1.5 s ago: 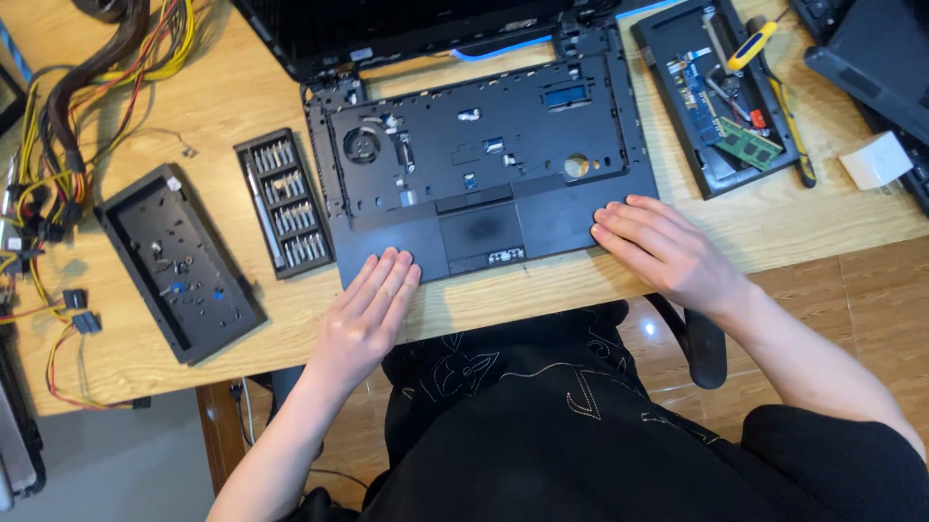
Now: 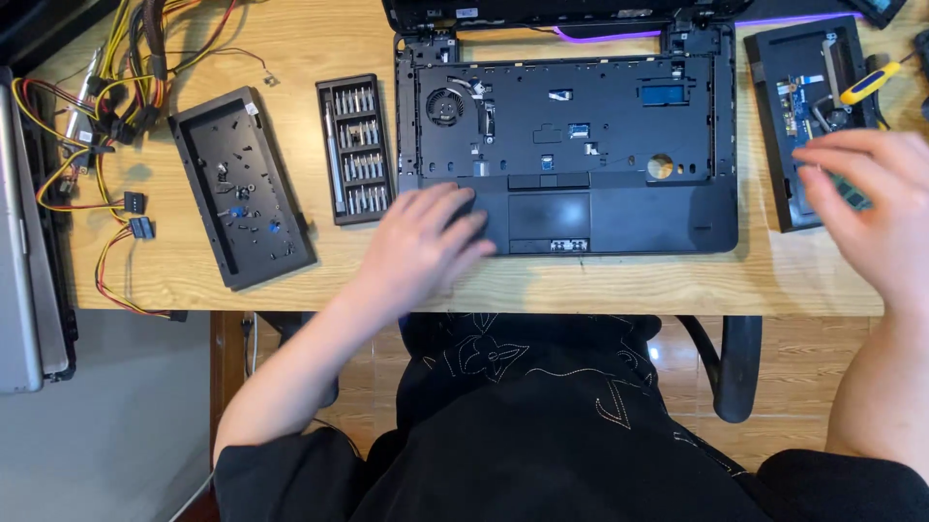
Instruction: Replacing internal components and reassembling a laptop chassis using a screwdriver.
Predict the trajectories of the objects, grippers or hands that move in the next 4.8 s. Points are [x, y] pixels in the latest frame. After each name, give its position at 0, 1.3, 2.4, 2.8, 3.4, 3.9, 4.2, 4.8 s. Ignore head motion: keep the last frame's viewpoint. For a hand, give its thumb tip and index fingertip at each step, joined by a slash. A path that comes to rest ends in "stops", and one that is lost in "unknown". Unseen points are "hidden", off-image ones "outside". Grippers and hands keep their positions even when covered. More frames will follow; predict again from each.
yellow-handled screwdriver: [869, 83] [837, 88] [585, 30] [525, 31] [639, 39] [749, 48] [759, 110] [752, 230]
left hand: [485, 245]/[479, 205] [523, 180]/[494, 95] [530, 190]/[516, 97] [528, 193]/[514, 102] [557, 192]/[537, 99] [585, 202]/[598, 103] [589, 202]/[604, 101] [602, 300]/[617, 266]
right hand: [815, 169]/[814, 162] [835, 98]/[847, 73] [583, 45]/[577, 38] [533, 54]/[526, 47] unknown

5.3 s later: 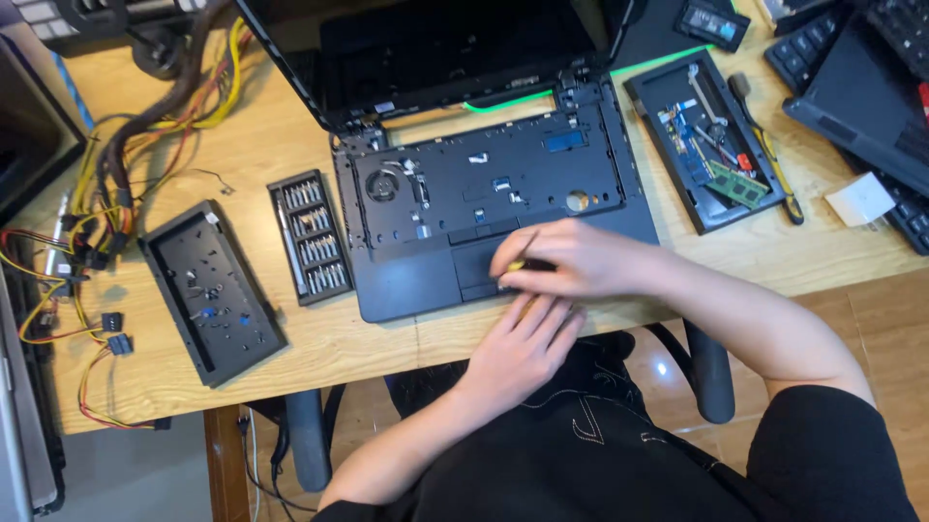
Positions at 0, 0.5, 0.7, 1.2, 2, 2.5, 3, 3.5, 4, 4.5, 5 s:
yellow-handled screwdriver: [520, 262] [391, 282] [351, 261] [316, 143] [869, 168] [806, 161] [798, 174] [790, 187] stops
silver precision screwdriver: [290, 254] [290, 254] [290, 254] [290, 254] [290, 254] [290, 254] [290, 254] [287, 251] [514, 318] [593, 268] [588, 276]
left hand: [560, 344]/[577, 305] [556, 348]/[572, 311] [560, 342]/[570, 312] [557, 339]/[567, 311] [531, 338]/[547, 311] [403, 316]/[406, 295] [299, 224]/[285, 198] [281, 208]/[269, 199] [472, 312]/[474, 301] [310, 204]/[304, 198] [332, 226]/[325, 221]
right hand: [511, 282]/[500, 270] [398, 300]/[389, 287] [371, 280]/[363, 268] [326, 169]/[324, 158] [857, 183]/[873, 158] [813, 198]/[815, 199] unknown

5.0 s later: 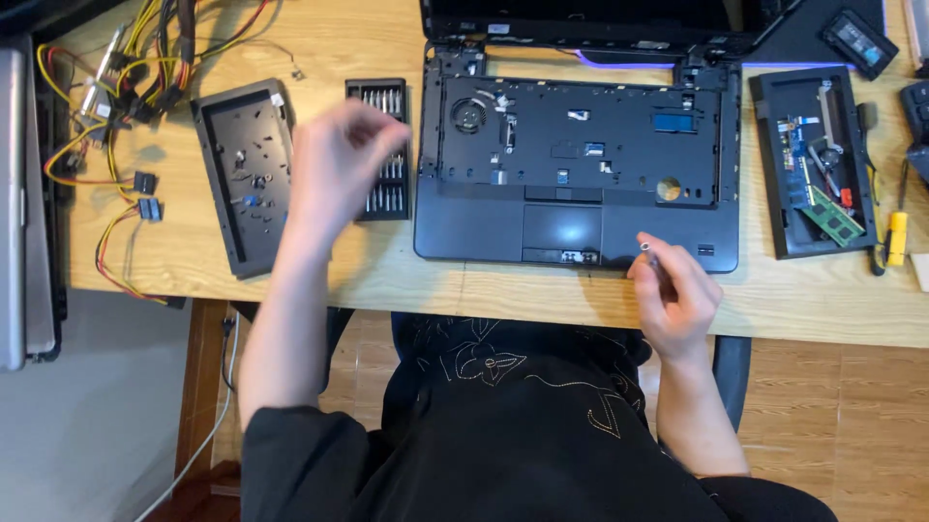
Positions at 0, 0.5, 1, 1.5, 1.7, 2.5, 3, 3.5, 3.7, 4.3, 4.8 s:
silver precision screwdriver: [656, 268] [603, 303] [601, 303] [574, 292] [579, 289] [606, 308] [599, 307] [596, 303] [595, 310] [632, 304] [637, 295]
left hand: [408, 140]/[400, 133] [556, 306]/[562, 292] [539, 322]/[544, 302] [248, 147]/[244, 139] [238, 135]/[237, 134] [551, 289]/[558, 274] [559, 303]/[565, 289] [567, 309]/[573, 292] [560, 313]/[567, 298] [573, 310]/[579, 293] [579, 309]/[588, 291]
right hand: [650, 257]/[650, 237] [605, 301]/[597, 284] [583, 303]/[579, 284] [561, 295]/[561, 276] [566, 290]/[567, 272] [609, 312]/[604, 292] [617, 318]/[612, 298] [621, 329]/[609, 303] [620, 328]/[610, 303] [629, 313]/[631, 294] [640, 306]/[641, 295]

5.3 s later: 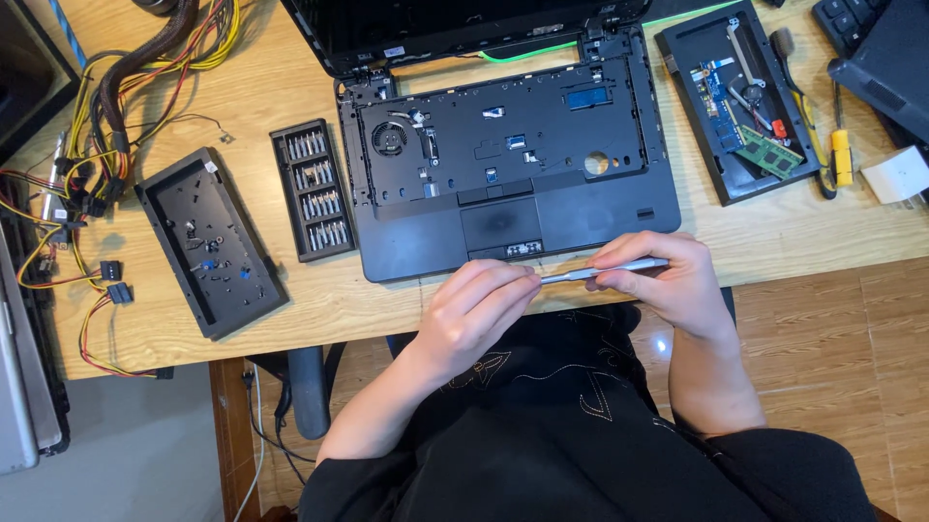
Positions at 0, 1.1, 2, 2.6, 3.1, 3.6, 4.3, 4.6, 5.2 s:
silver precision screwdriver: [602, 270] [657, 217] [656, 209] [661, 219] [629, 226] [597, 245] [628, 276] [627, 277] [592, 268]
left hand: [535, 295]/[533, 276] [513, 288]/[511, 266] [510, 298]/[507, 277] [181, 206]/[169, 197] [180, 196]/[171, 195] [451, 248]/[450, 247] [544, 272]/[551, 260] [544, 273]/[549, 262] [527, 283]/[527, 270]
right hand: [603, 279]/[601, 266] [668, 210]/[668, 218] [671, 216]/[679, 213] [690, 214]/[668, 233] [655, 217]/[640, 237] [611, 249]/[611, 235] [637, 289]/[646, 272] [637, 292]/[644, 275] [598, 282]/[604, 265]

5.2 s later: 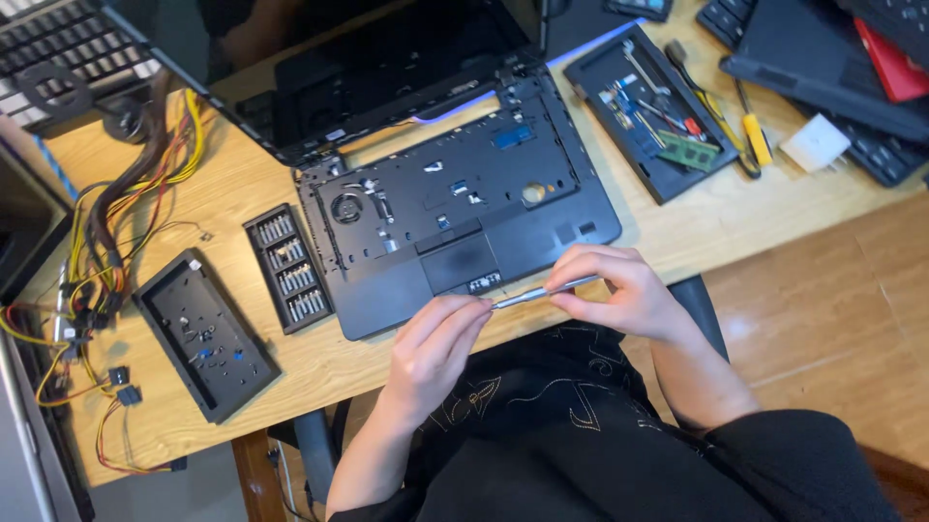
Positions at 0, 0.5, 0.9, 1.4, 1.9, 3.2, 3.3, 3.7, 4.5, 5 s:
silver precision screwdriver: [547, 290] [547, 270] [552, 263] [551, 261] [565, 162] [493, 162] [488, 169] [480, 177] [481, 173] [482, 166]
left hand: [487, 314]/[482, 302] [479, 303]/[470, 285] [481, 297]/[471, 280] [479, 298]/[465, 271] [485, 267]/[469, 219] [491, 241]/[480, 199] stops
right hand: [557, 301]/[557, 285] [556, 277]/[553, 268] [560, 266]/[562, 252] [560, 260]/[566, 251] [577, 162]/[578, 152] [494, 168]/[493, 151] [490, 170]/[490, 155] [484, 175]/[489, 157] [482, 171]/[488, 149] [481, 179]/[478, 145]

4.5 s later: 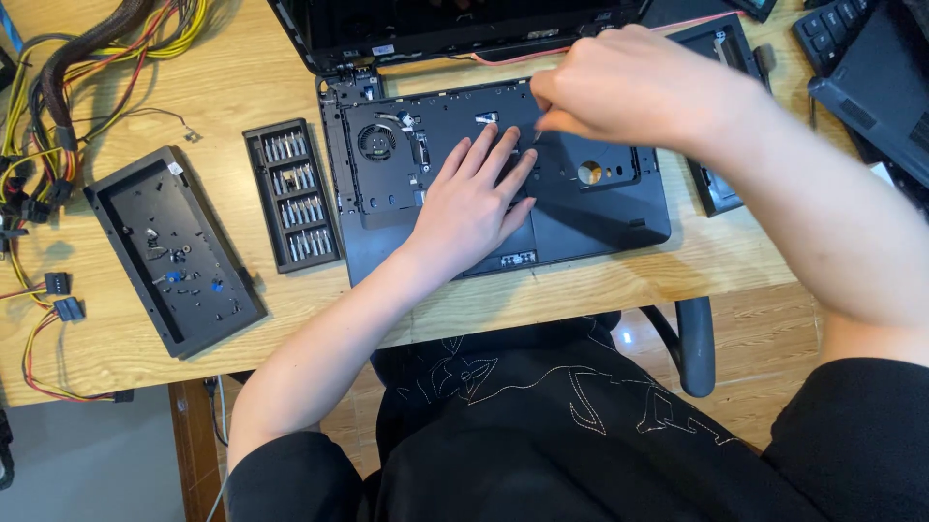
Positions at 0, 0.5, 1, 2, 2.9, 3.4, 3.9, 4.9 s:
silver precision screwdriver: [543, 125] [546, 116] [546, 122] [550, 100] [545, 107] [537, 117] [606, 162] [680, 95]
left hand: [530, 205]/[530, 153] [529, 204]/[529, 153] [528, 203]/[528, 152] [529, 199]/[529, 147] [528, 203]/[526, 150] [535, 205]/[536, 155] outside [156, 221]/[151, 217]
right hand: [546, 122]/[557, 96] [543, 132]/[546, 89] [548, 118]/[576, 87] [547, 112]/[571, 86] [545, 118]/[566, 93] [542, 125]/[561, 99] [599, 176]/[602, 152] [736, 145]/[717, 159]

